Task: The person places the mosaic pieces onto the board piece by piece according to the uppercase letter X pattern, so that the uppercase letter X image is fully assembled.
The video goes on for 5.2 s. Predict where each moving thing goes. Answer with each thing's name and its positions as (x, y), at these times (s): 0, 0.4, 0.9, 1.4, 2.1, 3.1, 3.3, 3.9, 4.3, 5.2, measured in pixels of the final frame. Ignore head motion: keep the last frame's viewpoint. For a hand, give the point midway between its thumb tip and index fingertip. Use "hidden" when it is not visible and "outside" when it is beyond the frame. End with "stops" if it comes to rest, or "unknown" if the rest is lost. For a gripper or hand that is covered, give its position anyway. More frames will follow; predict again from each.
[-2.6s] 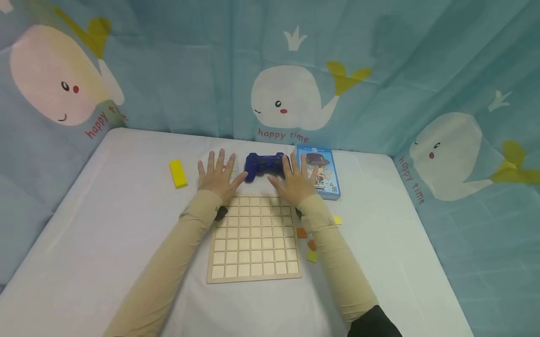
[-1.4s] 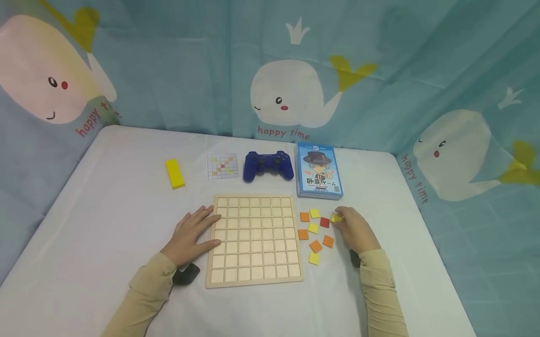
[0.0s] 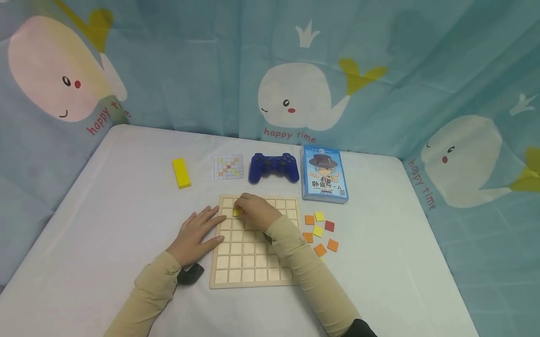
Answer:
yellow square tile: (320, 216) (320, 216) (320, 216) (320, 216) (320, 216) (290, 211) (285, 213) stops
right hand: (230, 214) (228, 215) (229, 215) (277, 211) (315, 218) (286, 214) (282, 215) (277, 216) (277, 215) (319, 227)

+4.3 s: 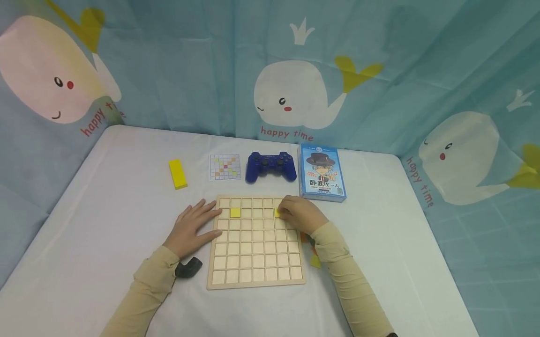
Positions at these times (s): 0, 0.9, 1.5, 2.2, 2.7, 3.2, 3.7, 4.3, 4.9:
red square tile: hidden hidden (327, 224) (302, 216) (261, 215) (248, 224) stops
right hand: (274, 215) (317, 226) (323, 229) (298, 223) (254, 222) (242, 227) (239, 228) (246, 223) (311, 251)

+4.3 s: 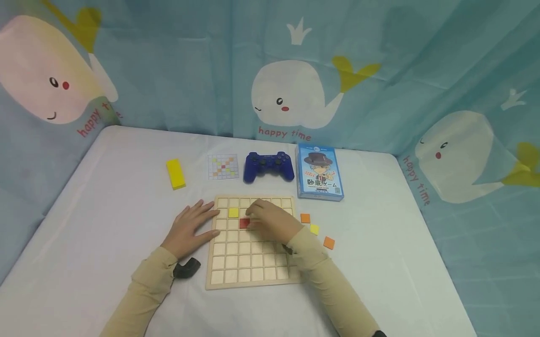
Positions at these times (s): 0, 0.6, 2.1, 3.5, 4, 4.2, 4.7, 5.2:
yellow square tile: (314, 260) (314, 260) (297, 235) (266, 223) stops
right hand: (244, 223) (310, 250) (295, 239) (263, 226) (273, 225) (296, 229) (323, 243) (325, 247)

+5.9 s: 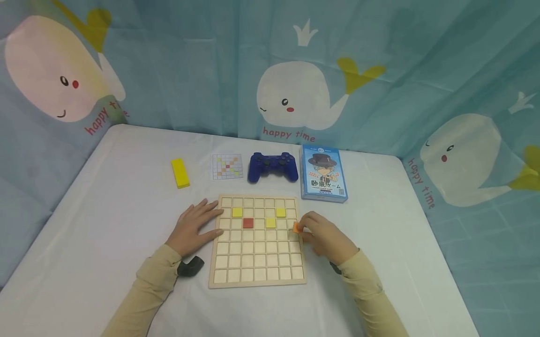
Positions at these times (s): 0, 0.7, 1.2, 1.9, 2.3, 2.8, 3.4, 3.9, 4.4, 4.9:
orange square tile: (297, 227) (263, 232) stops
yellow square tile: (317, 230) (317, 230) (317, 230) (317, 230) (317, 230) (317, 230) (317, 230) (312, 228) (280, 232) (252, 244)
right hand: (295, 236) (260, 237) (255, 239) (254, 239) (254, 238) (300, 226) (314, 234) (310, 235) (277, 237) (250, 248)

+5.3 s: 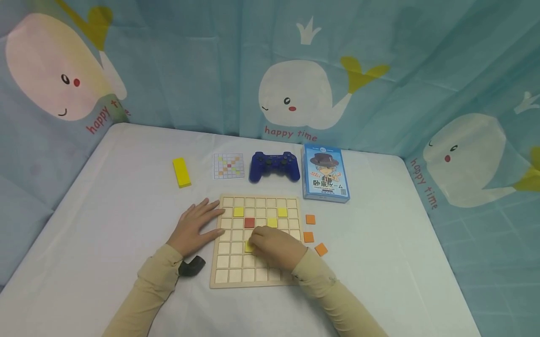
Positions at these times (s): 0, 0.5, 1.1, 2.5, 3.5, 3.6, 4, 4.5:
orange square tile: (310, 219) (310, 219) (310, 219) (310, 219) (278, 244) (276, 245) (272, 247) (272, 248)
right hand: (245, 250) (244, 250) (244, 250) (306, 224) (275, 250) (273, 251) (268, 252) (268, 252)

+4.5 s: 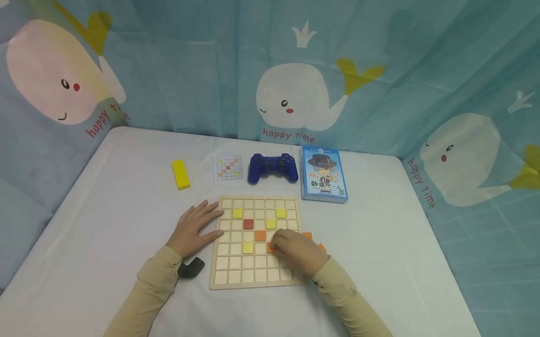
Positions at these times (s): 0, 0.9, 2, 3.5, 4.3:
orange square tile: (307, 236) hidden (306, 238) (238, 261) (234, 262)
right hand: (267, 252) (284, 246) (306, 240) (235, 263) (231, 264)

